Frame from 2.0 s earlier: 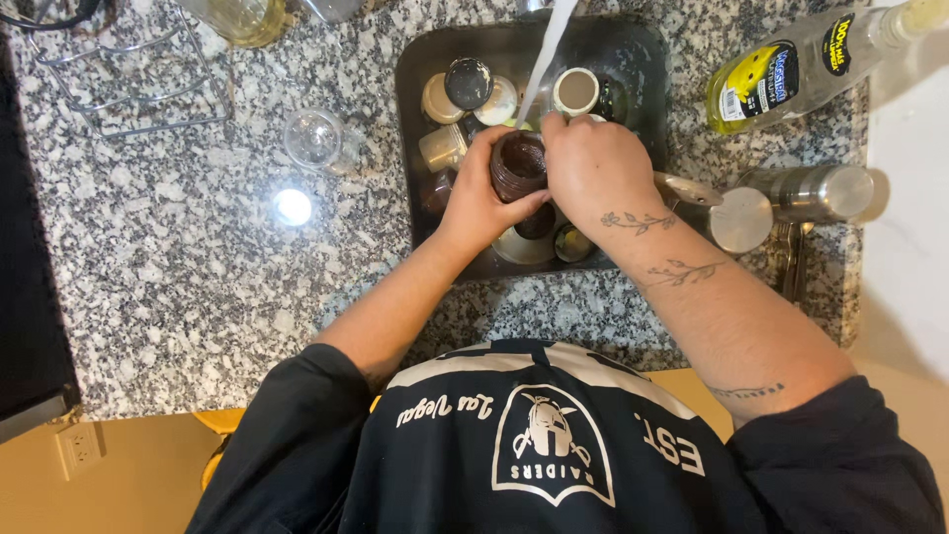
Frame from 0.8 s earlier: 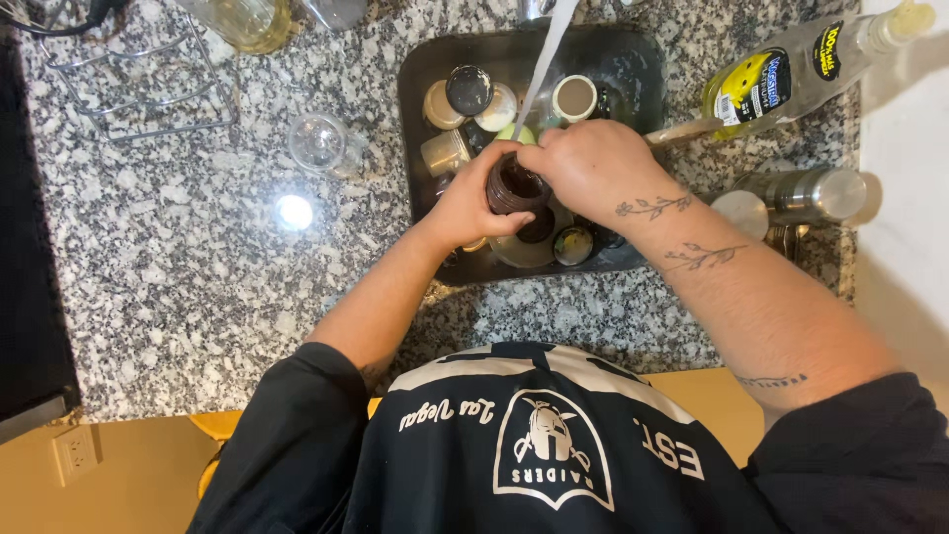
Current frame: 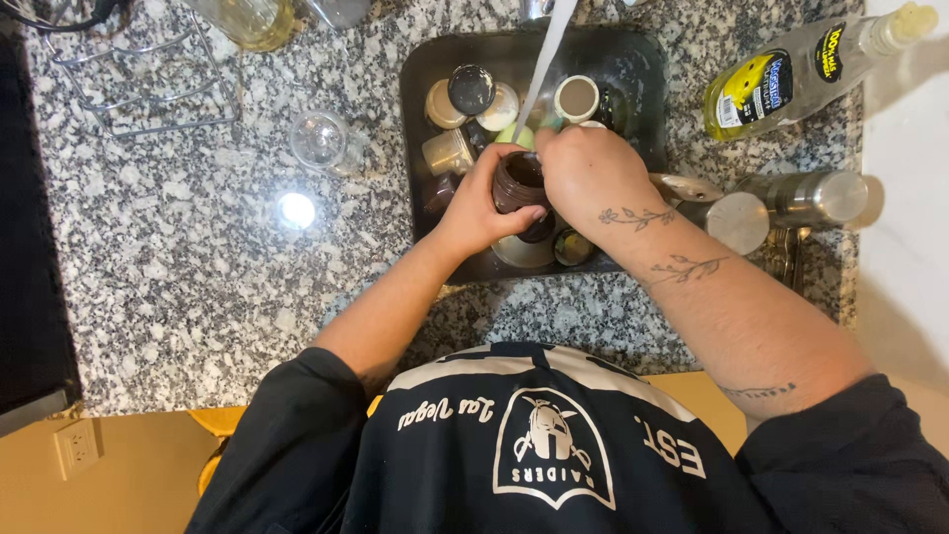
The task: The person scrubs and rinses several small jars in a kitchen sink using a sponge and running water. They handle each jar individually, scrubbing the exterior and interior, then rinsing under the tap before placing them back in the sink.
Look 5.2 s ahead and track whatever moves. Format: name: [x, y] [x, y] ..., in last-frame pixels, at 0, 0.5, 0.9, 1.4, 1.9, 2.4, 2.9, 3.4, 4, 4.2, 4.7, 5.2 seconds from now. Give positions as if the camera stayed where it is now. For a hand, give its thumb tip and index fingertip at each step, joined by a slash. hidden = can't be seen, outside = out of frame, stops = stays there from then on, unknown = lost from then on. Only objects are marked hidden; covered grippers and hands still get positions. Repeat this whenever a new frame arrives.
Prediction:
wooden-handled knife: [672, 185] [671, 159] [668, 156] [665, 159] [661, 199] [661, 183] [661, 174] [662, 172] [663, 154] [662, 151] [672, 187] [666, 166]
left hand: [542, 209]/[524, 152] [526, 208]/[520, 155] [519, 214]/[521, 164] [517, 206]/[523, 165] [542, 206]/[522, 143] [543, 207]/[519, 145] [539, 210]/[517, 149] [539, 205]/[517, 143] [531, 209]/[522, 156] [531, 211]/[525, 160] [545, 215]/[520, 148] [532, 210]/[514, 152]
right hand: [544, 148]/[563, 161] [529, 175]/[549, 169] [531, 172]/[550, 175] [535, 174]/[553, 179] [541, 161]/[563, 168] [528, 166]/[548, 164] [532, 164]/[546, 161] [534, 158]/[550, 158] [548, 164]/[553, 167] [545, 169]/[549, 173] [530, 150]/[551, 171] [533, 158]/[545, 162]

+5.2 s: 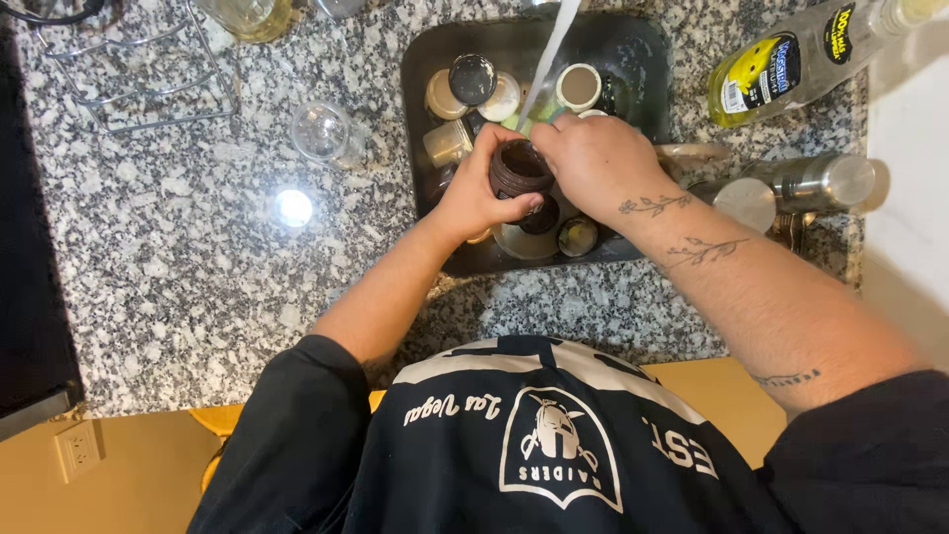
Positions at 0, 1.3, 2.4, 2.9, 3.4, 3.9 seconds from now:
dark brown jar: [519, 171] [517, 162] [525, 149] [526, 156] [528, 151] [532, 170]
wooden-handled knife: [675, 153] [662, 175] [676, 131] [677, 129] [693, 139] [679, 110]
left hand: [539, 199]/[520, 141] [550, 186]/[513, 124] [551, 176]/[532, 122] [554, 184]/[531, 126] [554, 178]/[530, 123] [548, 205]/[535, 137]
right hand: [539, 147]/[551, 150] [541, 142]/[542, 138] [562, 167]/[552, 132] [558, 144]/[557, 145] [566, 135]/[571, 134] [568, 151]/[550, 141]

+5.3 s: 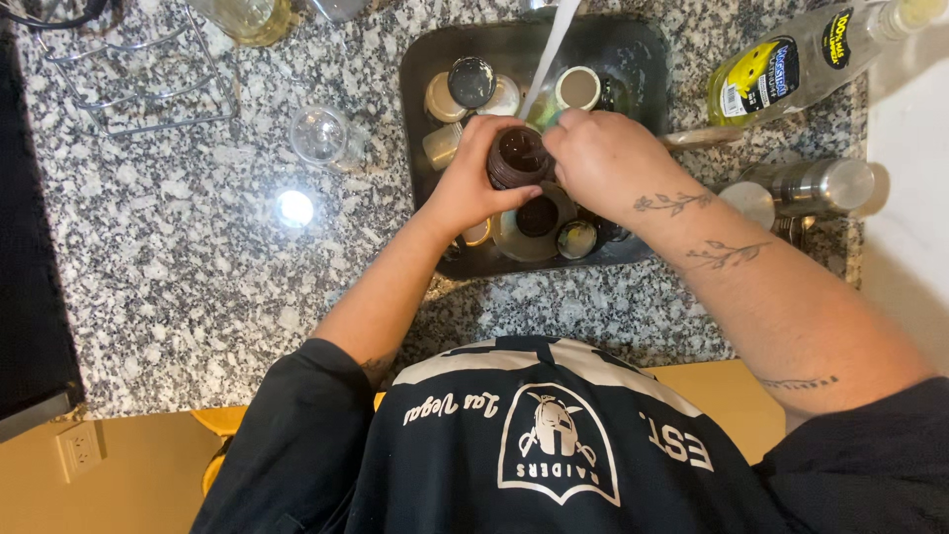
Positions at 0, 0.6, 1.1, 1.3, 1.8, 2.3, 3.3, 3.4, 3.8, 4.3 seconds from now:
dark brown jar: [517, 159] [512, 131] [507, 108] [514, 118] [508, 137] [504, 141] [523, 156] [520, 160] [523, 168] [521, 172]
wooden-handled knife: [684, 139] [693, 201] [711, 216] [716, 184] [638, 83] [539, 112] [554, 135] [679, 214] [664, 207] [657, 210]
left hand: [539, 194]/[520, 122] [488, 108]/[513, 74] [517, 143]/[496, 76] [529, 149]/[503, 90] [535, 165]/[503, 109] [528, 167]/[499, 100] [550, 184]/[507, 112] [550, 192]/[504, 127] [552, 199]/[510, 147] [550, 199]/[508, 153]
right hand: [557, 159]/[567, 156] [587, 167]/[591, 152] [611, 168]/[601, 164] [612, 145]/[617, 131] [544, 106]/[527, 89] [550, 120]/[555, 115] [571, 146]/[562, 136] [560, 155]/[555, 141] [547, 154]/[551, 135] [545, 150]/[544, 135]

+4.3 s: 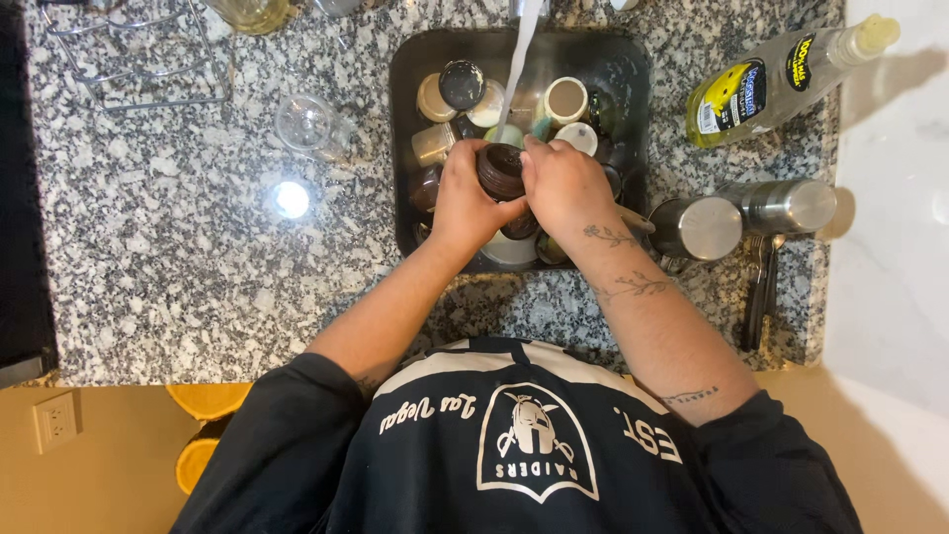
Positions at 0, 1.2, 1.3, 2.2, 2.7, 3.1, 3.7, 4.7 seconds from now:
dark brown jar: [501, 172] [493, 107] [501, 109] [522, 138] [513, 144] [512, 146] [535, 106] [557, 93]
wooden-handled knife: [630, 218] [559, 127] [557, 140] [524, 218] [550, 143] [549, 112] hidden [544, 158]
cream jar with green label: [565, 101] [565, 101] [565, 101] [565, 101] [565, 101] [565, 101] [517, 150] [505, 129]
left hand: [528, 200]/[490, 153] [522, 142]/[490, 67] [520, 142]/[499, 71] [526, 87]/[506, 126] [502, 113]/[506, 99] [508, 175]/[497, 127] [496, 99]/[513, 85] [520, 170]/[501, 93]
right hand: [525, 153]/[527, 139] [570, 136]/[574, 149] [564, 147]/[570, 158] [536, 224]/[545, 230] [569, 159]/[565, 146] [568, 135]/[561, 116] [529, 167]/[538, 155] [551, 167]/[546, 159]

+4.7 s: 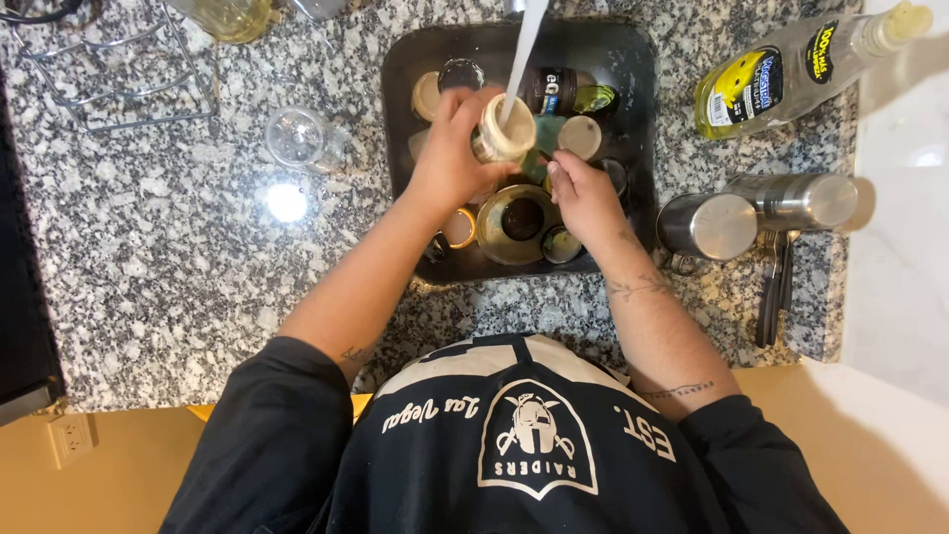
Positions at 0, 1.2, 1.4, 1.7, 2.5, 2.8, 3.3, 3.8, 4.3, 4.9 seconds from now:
wooden-handled knife: [544, 157] hidden hidden hidden [516, 157] [509, 167] [518, 149] [519, 148] [528, 143] [514, 159]
cream jar with green label: [503, 131] [510, 137] [503, 137] [497, 159] [499, 173] stops
left hand: [521, 172]/[497, 93] [496, 96]/[521, 104] [497, 93]/[498, 108] [490, 111]/[488, 124] [481, 131]/[480, 143] [492, 130]/[488, 145] [476, 133]/[490, 142] [474, 132]/[483, 135] [481, 130]/[486, 131] [487, 129]/[484, 129]
right hand: [552, 166]/[546, 157] [547, 130]/[549, 151] [528, 120]/[536, 141] [521, 144]/[534, 164] [521, 164]/[530, 179] [521, 173]/[532, 185] [529, 150]/[539, 171] [531, 150]/[539, 171] [534, 144]/[540, 166] [525, 162]/[540, 177]

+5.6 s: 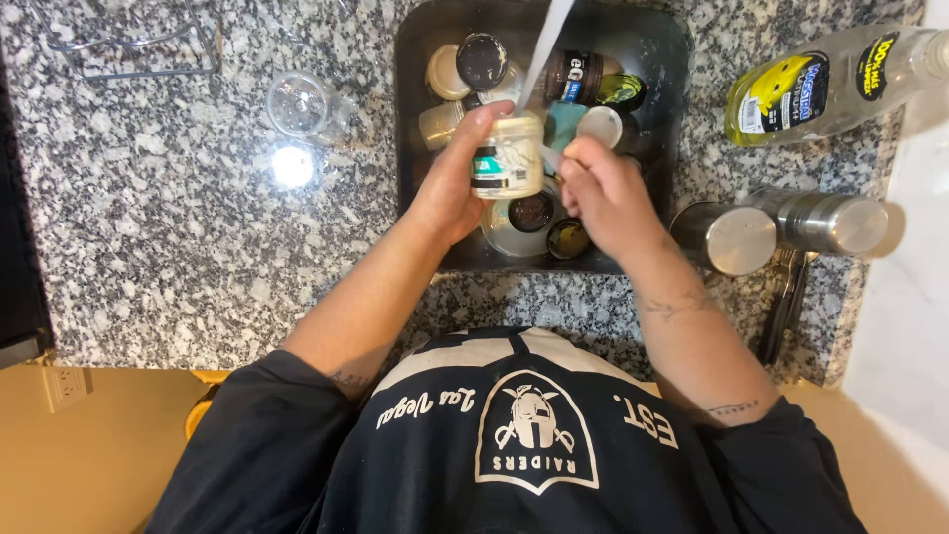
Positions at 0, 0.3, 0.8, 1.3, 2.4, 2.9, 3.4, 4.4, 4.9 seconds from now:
wooden-handled knife: [550, 156] [536, 149] [521, 148] [532, 138] [553, 126] [524, 145] [535, 123] [539, 115] [539, 106]
cream jar with green label: [507, 156] [512, 158] [504, 157] [481, 130] [503, 128] [495, 142] [496, 142] [493, 134] [501, 130]
left hand: [485, 108]/[509, 104] [503, 106]/[520, 114] [486, 108]/[487, 118] [448, 105]/[454, 104] [517, 159]/[484, 98] [506, 181]/[495, 98] [504, 176]/[482, 103] [485, 143]/[470, 107] [510, 141]/[485, 89]
right hand: [567, 165]/[561, 186] [547, 155]/[547, 174] [533, 154]/[541, 174] [546, 146]/[543, 173] [567, 129]/[562, 150] [520, 153]/[543, 161] [543, 134]/[548, 141] [546, 127]/[551, 124] [552, 110]/[551, 113]

